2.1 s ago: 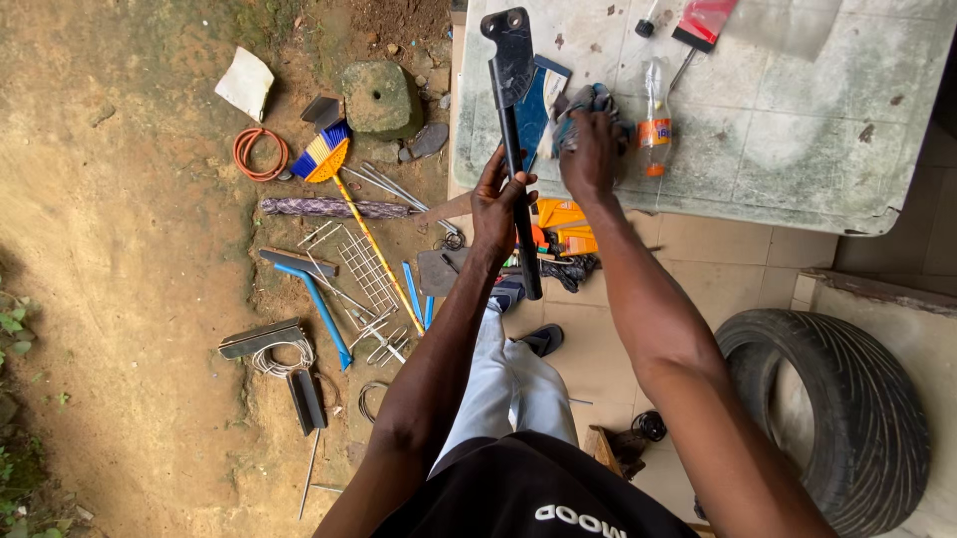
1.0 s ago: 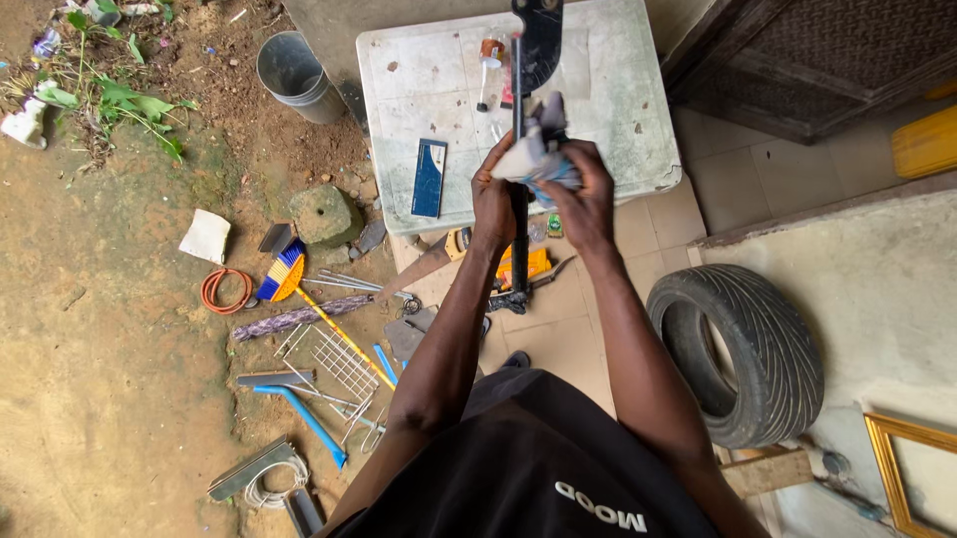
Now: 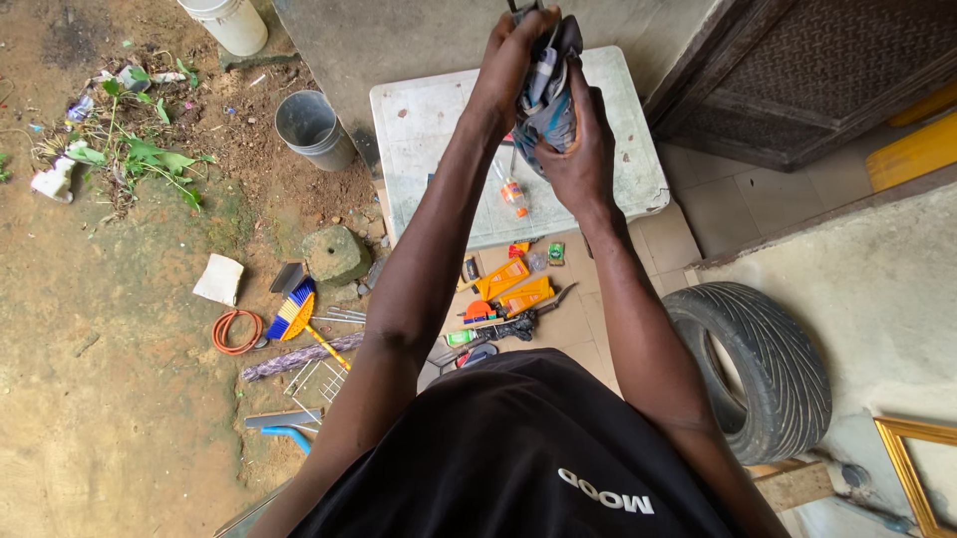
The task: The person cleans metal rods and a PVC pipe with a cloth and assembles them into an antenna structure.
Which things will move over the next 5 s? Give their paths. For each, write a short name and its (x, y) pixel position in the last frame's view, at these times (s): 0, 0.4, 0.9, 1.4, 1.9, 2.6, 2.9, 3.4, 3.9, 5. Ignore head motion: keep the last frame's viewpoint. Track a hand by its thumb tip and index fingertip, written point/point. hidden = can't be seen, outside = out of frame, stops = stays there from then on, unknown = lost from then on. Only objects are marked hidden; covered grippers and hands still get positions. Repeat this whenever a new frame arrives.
black metal handle with flat bracket head: (526, 37) (537, 71) (539, 90) (534, 102) (521, 113) (521, 85) (521, 89) (527, 94) (506, 132) (435, 192)
grey and blue patterned cloth: (547, 99) (547, 173) (556, 195) (577, 199) (569, 191) (538, 142) (535, 198) (549, 205) (522, 236) (488, 203)
left hand: (547, 15)/(547, 22) outside (528, 31)/(538, 29) (513, 48)/(523, 39) (512, 91)/(533, 83) (502, 61)/(527, 51) (506, 57)/(519, 52) (508, 53)/(523, 43) (499, 99)/(510, 95) (433, 182)/(443, 180)
right hand: (533, 137)/(575, 62) (538, 203)/(577, 152) (554, 238)/(570, 187) (570, 211)/(580, 192) (569, 202)/(583, 181) (543, 202)/(535, 172) (532, 227)/(562, 165) (575, 183)/(561, 185) (543, 210)/(525, 222) (491, 213)/(498, 196)

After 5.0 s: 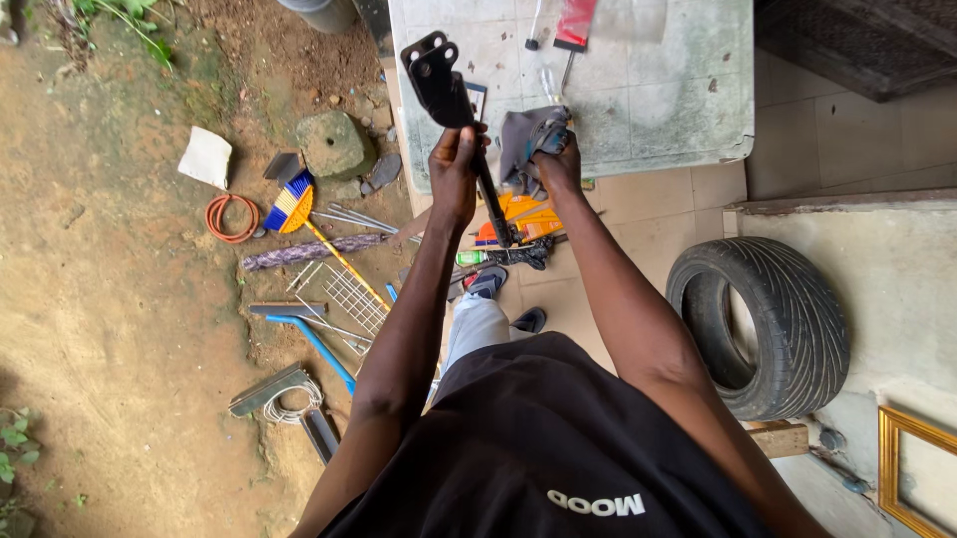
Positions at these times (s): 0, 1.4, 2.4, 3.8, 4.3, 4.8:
black metal handle with flat bracket head: (470, 142) (501, 171) (846, 392) outside outside outside
grey and blue patterned cloth: (531, 143) (506, 132) (506, 132) hidden hidden hidden
left hand: (469, 129)/(482, 126) (493, 157)/(507, 147) (820, 421)/(850, 406) outside outside outside
right hand: (532, 157)/(543, 134) (526, 193)/(526, 182) (775, 434)/(792, 428) outside outside outside

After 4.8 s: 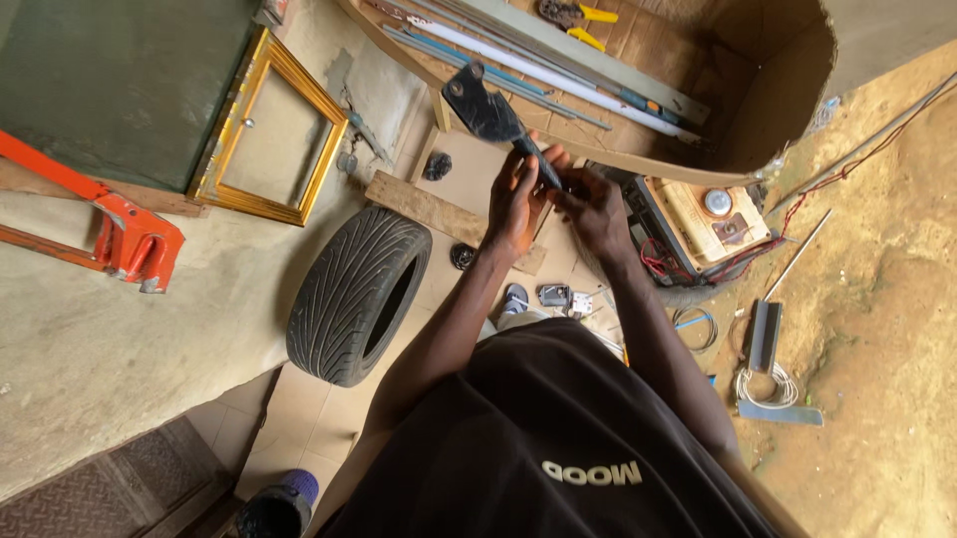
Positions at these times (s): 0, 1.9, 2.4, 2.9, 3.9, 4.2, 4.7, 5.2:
black metal handle with flat bracket head: (516, 134) (627, 9) (621, 0) stops
left hand: (532, 159)/(533, 133) (608, 5)/(610, 8) (599, 11)/(588, 12) (578, 13)/(581, 9) (531, 70)/(536, 50) (513, 94)/(514, 71) (461, 147)/(461, 119) (369, 248)/(361, 215)

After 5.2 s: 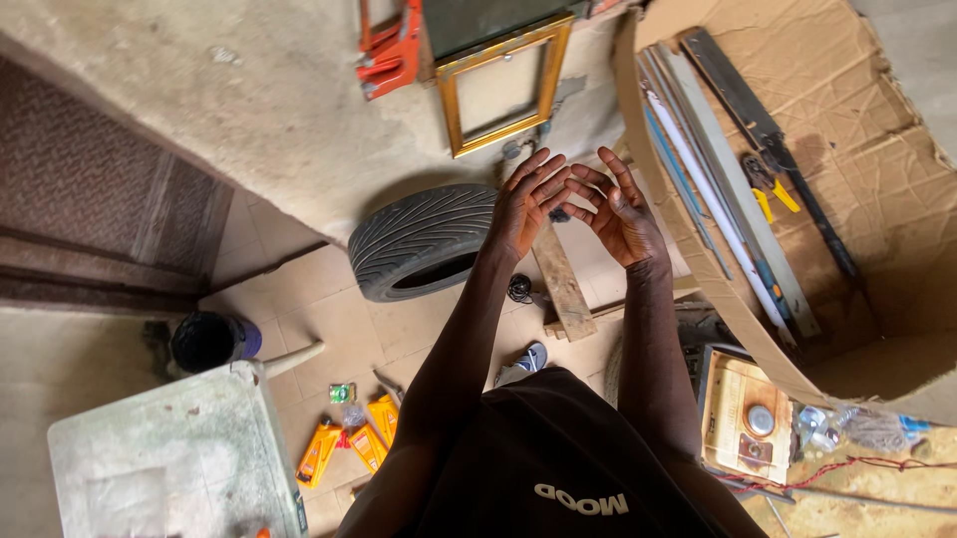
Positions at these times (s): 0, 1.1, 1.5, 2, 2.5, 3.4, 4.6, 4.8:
left hand: (539, 170)/(547, 151) (397, 281)/(410, 255) (367, 304)/(377, 275) (273, 396)/(269, 368) (267, 510)/(257, 484) outside outside outside
right hand: (615, 191)/(600, 152) (451, 300)/(441, 256) (417, 316)/(405, 272) (299, 388)/(279, 346) (272, 501)/(248, 464) outside outside outside

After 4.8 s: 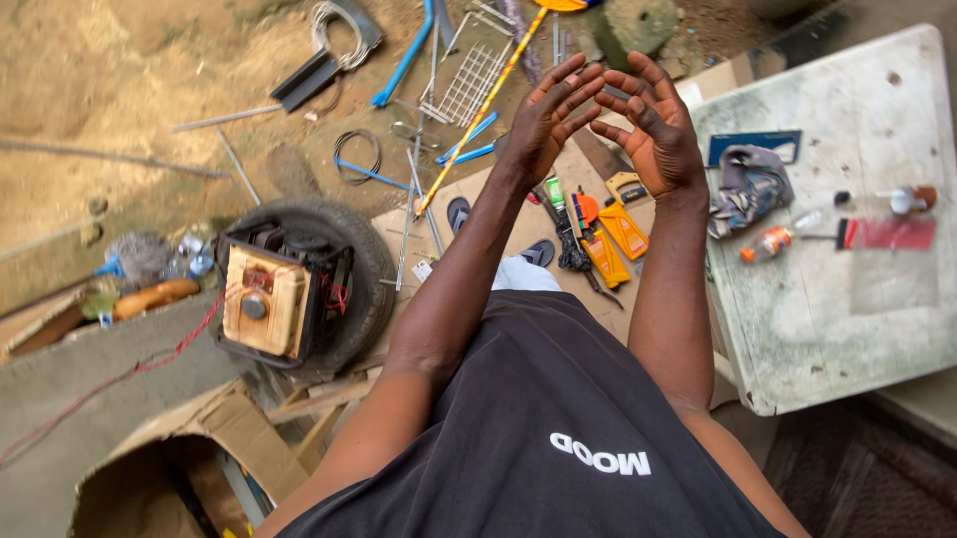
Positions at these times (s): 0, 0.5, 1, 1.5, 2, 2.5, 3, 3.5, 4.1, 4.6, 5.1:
silver Yagi antenna with cross rods: (414, 167) (414, 167) (414, 167) (414, 167) (414, 167) (415, 193) (419, 189) (398, 174) (348, 119) (310, 16) outside
left hand: (569, 80)/(580, 57) (455, 74)/(467, 57) (388, 163)/(397, 153) (391, 179)/(395, 173) (404, 185)/(405, 183) (410, 187)/(403, 188) (419, 189)/(416, 190) (403, 190)/(399, 187) (371, 158)/(363, 157) (350, 117)/(343, 116) (322, 62)/(314, 55)
right hand: (636, 104)/(635, 56) (495, 70)/(497, 42) (407, 139)/(407, 132) (403, 161)/(404, 159) (417, 179)/(417, 178) (411, 180)/(416, 174) (411, 176)/(420, 174) (399, 176)/(401, 176) (362, 144)/(360, 142) (339, 94)/(343, 84) (312, 26)/(316, 12)

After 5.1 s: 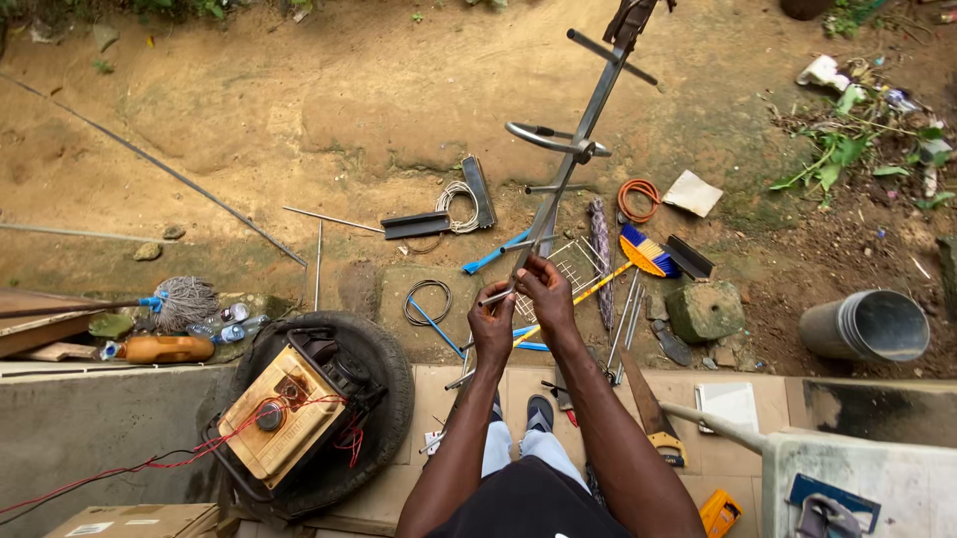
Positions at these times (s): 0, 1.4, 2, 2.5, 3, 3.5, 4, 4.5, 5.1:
grey and blue patterned cloth: (827, 519) (827, 519) (827, 519) (827, 519) (827, 519) (827, 519) outside outside outside
silver Yagi antenna with cross rods: (546, 217) outside outside outside outside outside outside outside outside
left hand: (512, 294)/(508, 284) (781, 356)/(792, 349) (842, 487)/(861, 465) outside outside (949, 499)/(952, 496) (919, 478)/(924, 476) outside outside
right hand: (522, 271)/(524, 258) (941, 445)/(899, 418) outside outside outside outside (818, 533)/outside outside outside

